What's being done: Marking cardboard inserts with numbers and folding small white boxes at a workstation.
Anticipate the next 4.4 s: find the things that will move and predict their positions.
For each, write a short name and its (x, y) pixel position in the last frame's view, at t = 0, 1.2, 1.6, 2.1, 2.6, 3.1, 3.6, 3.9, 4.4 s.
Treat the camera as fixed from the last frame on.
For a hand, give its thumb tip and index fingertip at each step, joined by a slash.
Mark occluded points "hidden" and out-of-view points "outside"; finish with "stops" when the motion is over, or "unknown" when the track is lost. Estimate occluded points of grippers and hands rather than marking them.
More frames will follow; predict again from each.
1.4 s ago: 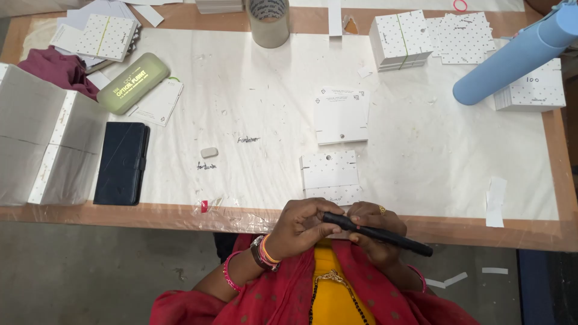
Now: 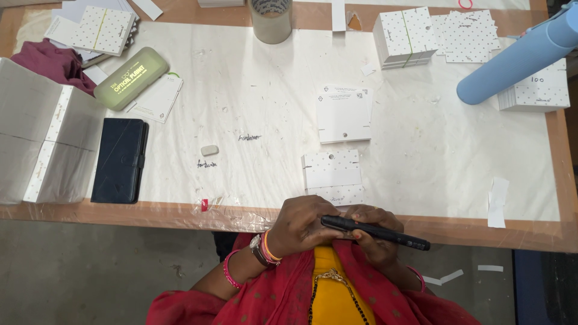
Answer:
black marker pen: (379, 233) (376, 230) (375, 229) (374, 229) (476, 226) (400, 197) (392, 220) (373, 221) (371, 219)
black marker cap: (334, 222) (336, 221) (337, 219) (338, 220) (182, 171) (306, 203) (301, 183) (309, 181) (312, 182)
stack of white dotted cards: (333, 177) (333, 177) (333, 177) (333, 177) (333, 177) (334, 185) (339, 182) stops
left hand: (343, 236)/(334, 213) (345, 233)/(337, 210) (342, 230)/(337, 209) (341, 232)/(335, 211) (190, 168)/(190, 160) (301, 191)/(314, 197) (307, 178)/(309, 176) (314, 176)/(314, 176) (320, 179)/(318, 179)
right hand: (356, 230)/(355, 219) (349, 226)/(351, 216) (351, 226)/(349, 216) (354, 228)/(347, 217) (464, 215)/(456, 224) (391, 185)/(385, 178) (364, 202)/(374, 196) (347, 203)/(352, 196) (347, 204)/(351, 197)

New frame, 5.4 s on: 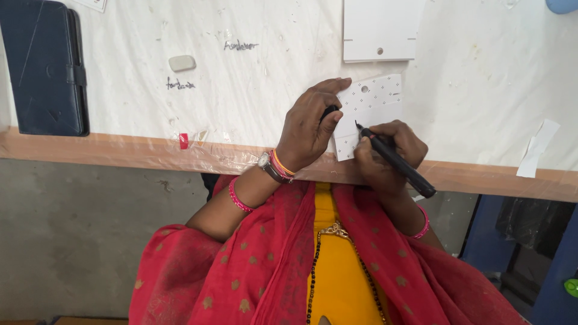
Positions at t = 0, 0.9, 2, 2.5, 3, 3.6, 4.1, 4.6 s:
black marker pen: (396, 160) (395, 161) (409, 161) (406, 160) (402, 158) (404, 169) (413, 151) (416, 186)
black marker cap: (330, 112) (328, 113) (328, 114) (329, 114) (328, 114) (328, 111) (335, 122) (357, 167)
left hand: (344, 112)/(336, 107) (344, 113)/(336, 109) (343, 114)/(335, 109) (344, 113)/(335, 109) (343, 114)/(335, 109) (342, 111)/(335, 108) (348, 133)/(342, 109) (350, 172)/(354, 151)
right hand: (368, 137)/(374, 132) (369, 134)/(380, 127) (379, 136)/(388, 130) (378, 133)/(389, 129) (374, 130)/(384, 127) (373, 143)/(382, 134) (378, 138)/(385, 129) (370, 178)/(378, 164)

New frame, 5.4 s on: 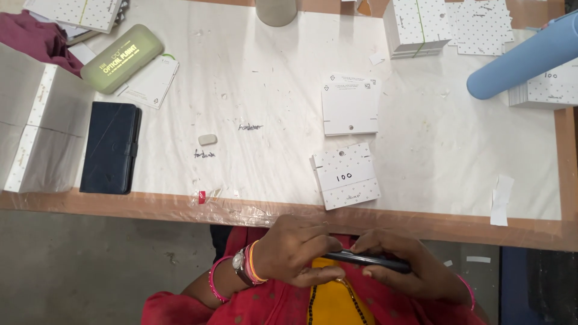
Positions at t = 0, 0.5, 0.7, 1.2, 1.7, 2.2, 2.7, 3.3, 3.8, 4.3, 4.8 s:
black marker pen: (366, 260) (351, 271) (353, 266) (224, 142) stops
black marker cap: (332, 255) (326, 268) (330, 264) (218, 167) stops
stack of white dotted cards: (346, 176) (346, 176) (346, 176) (344, 176) (338, 176) (351, 175) (349, 169) (328, 173) stops
left hand: (342, 273)/(334, 249) (337, 295)/(328, 271) (340, 283)/(319, 266) (224, 159)/(214, 145) (316, 193)/(311, 170) (310, 190)/(306, 157) (323, 194)/(311, 141) (293, 196)/(289, 167) (319, 178)/(295, 142) (267, 156)/(263, 134) (205, 136)/(202, 130)
right hand: (366, 273)/(355, 253) (346, 279)/(354, 258) (348, 274)/(356, 252) (367, 184)/(376, 164) (357, 183)/(361, 163) (373, 186)/(385, 151) (356, 193)/(375, 142) (365, 159)/(353, 155) (371, 165)/(353, 134) (378, 161)/(352, 136) (342, 187)/(361, 141)

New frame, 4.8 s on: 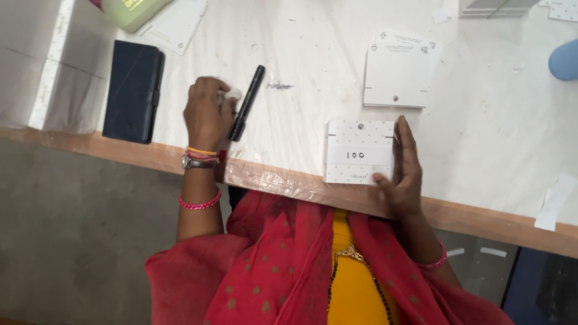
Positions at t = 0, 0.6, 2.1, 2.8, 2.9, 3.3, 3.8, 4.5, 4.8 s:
small white eraser: (232, 96) (345, 129) (321, 103) (344, 131) (351, 129) (356, 126) (349, 128) (347, 135) (350, 136)
left hand: (229, 98)/(226, 92) (344, 136)/(350, 121) (328, 111)/(328, 101) (338, 137)/(346, 126) (347, 131)/(354, 121) (348, 127)/(357, 119) (337, 127)/(346, 122) (338, 136)/(351, 126) (345, 134)/(352, 126)
right hand: (373, 173)/(404, 123) (338, 183)/(376, 127) (339, 188)/(378, 129) (338, 185)/(375, 129) (339, 186)/(375, 129) (339, 185)/(374, 129) (339, 187)/(376, 129) (340, 186)/(376, 131) (338, 186)/(384, 125)

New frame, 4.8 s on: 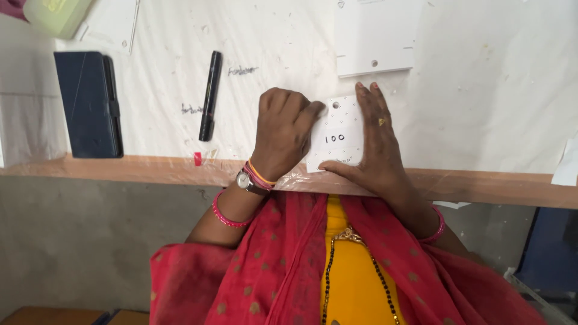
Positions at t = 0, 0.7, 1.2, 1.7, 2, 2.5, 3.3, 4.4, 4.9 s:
stack of white dotted cards: (338, 135) (338, 135) (339, 139) (337, 136) (337, 134) (336, 131) (350, 149) (449, 147) outside
small white eraser: (322, 111) (294, 89) (266, 94) (240, 99) stops
left hand: (316, 111)/(322, 100) (302, 106)/(307, 94) (293, 133)/(276, 100) (285, 155)/(278, 121) (293, 161)/(294, 124) (302, 159)/(302, 126) (306, 160)/(300, 114) (346, 166)/(351, 134) (314, 170)/(315, 160)
right hand: (321, 166)/(359, 92) (336, 168)/(395, 99) (369, 154)/(386, 107) (388, 147)/(380, 122) (373, 154)/(369, 128) (377, 142)/(388, 109) (367, 156)/(384, 113) (479, 169)/(479, 143) outside

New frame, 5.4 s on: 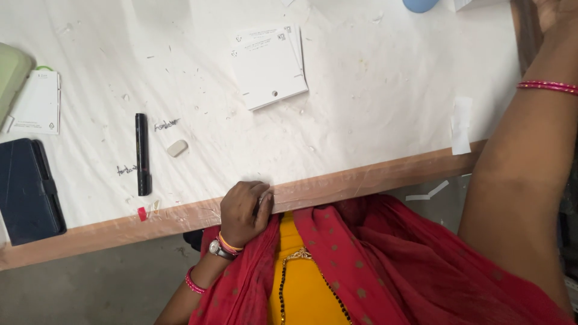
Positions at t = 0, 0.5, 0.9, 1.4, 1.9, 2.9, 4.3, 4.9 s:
left hand: (268, 193)/(265, 187) (270, 190)/(267, 184) (274, 188)/(271, 182) (277, 192)/(274, 187) (277, 195)/(275, 187) (273, 196)/(271, 188) (276, 192)/(274, 185) (280, 66)/(240, 46)

